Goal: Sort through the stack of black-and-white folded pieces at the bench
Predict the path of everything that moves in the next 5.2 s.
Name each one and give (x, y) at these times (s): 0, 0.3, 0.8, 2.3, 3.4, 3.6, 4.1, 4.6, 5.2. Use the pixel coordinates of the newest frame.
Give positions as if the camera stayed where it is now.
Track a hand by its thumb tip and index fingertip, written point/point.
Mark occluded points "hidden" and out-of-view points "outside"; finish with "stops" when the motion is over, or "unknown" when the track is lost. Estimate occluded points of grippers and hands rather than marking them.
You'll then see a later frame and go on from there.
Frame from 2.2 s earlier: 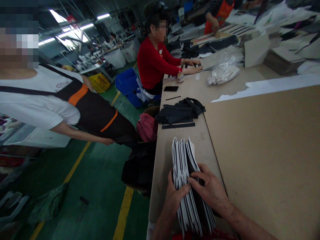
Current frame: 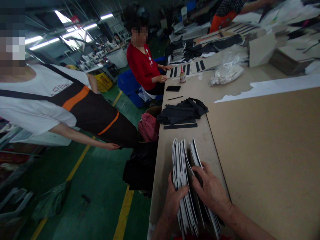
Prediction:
left hand: (186, 187)/(177, 171) (187, 187)/(175, 171) (188, 187)/(175, 171) (190, 190)/(176, 170) (186, 185)/(176, 171) (187, 186)/(176, 170) (188, 187)/(176, 169) (188, 188)/(176, 171) (178, 180)/(173, 169)
right hand: (196, 176)/(191, 170) (194, 176)/(189, 176) (187, 176)/(187, 177) (193, 177)/(190, 177) (197, 178)/(188, 166) (194, 178)/(188, 176) (187, 178)/(187, 178) (189, 178)/(187, 174) (194, 179)/(187, 178)

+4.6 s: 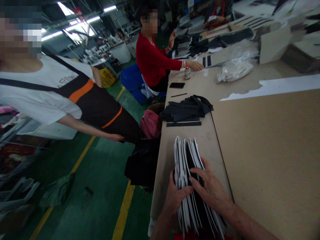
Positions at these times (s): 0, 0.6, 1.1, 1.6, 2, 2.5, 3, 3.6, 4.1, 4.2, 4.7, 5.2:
left hand: (192, 187)/(179, 169) (181, 178)/(176, 167) (179, 177)/(177, 167) (180, 177)/(178, 166) (180, 178)/(177, 167) (182, 178)/(177, 165) (182, 178)/(180, 168) (181, 180)/(178, 168) (182, 178)/(179, 168) stops
right hand: (193, 177)/(190, 172) (198, 178)/(190, 177) (190, 177)/(190, 177) (193, 178)/(189, 168) (196, 177)/(189, 177) (190, 175)/(190, 180) (187, 176)/(188, 179) (195, 177)/(187, 172) (187, 175)/(187, 175) stops

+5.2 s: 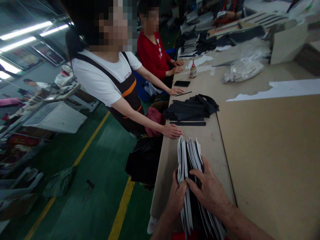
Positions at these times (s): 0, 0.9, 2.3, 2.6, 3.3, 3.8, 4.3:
left hand: (185, 178)/(182, 168) (184, 179)/(181, 167) (185, 179)/(182, 168) (187, 182)/(181, 168) (191, 185)/(182, 169) (193, 189)/(182, 169) (194, 192)/(183, 169)
right hand: (190, 177)/(190, 175) (193, 177)/(189, 168) (194, 177)/(189, 170) (196, 178)/(189, 178) (189, 175)/(190, 179) (193, 176)/(191, 180) (197, 177)/(191, 167)

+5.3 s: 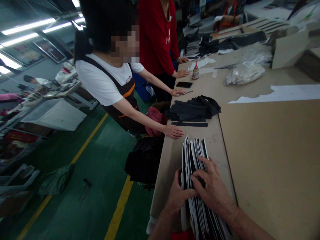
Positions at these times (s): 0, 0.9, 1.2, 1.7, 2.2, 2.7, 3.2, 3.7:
right hand: (195, 176)/(195, 180) (195, 179)/(193, 178) (196, 180)/(189, 179) (187, 176)/(190, 180) (189, 174)/(190, 178) (193, 175)/(184, 168) (191, 175)/(186, 169) (188, 172)/(188, 168)

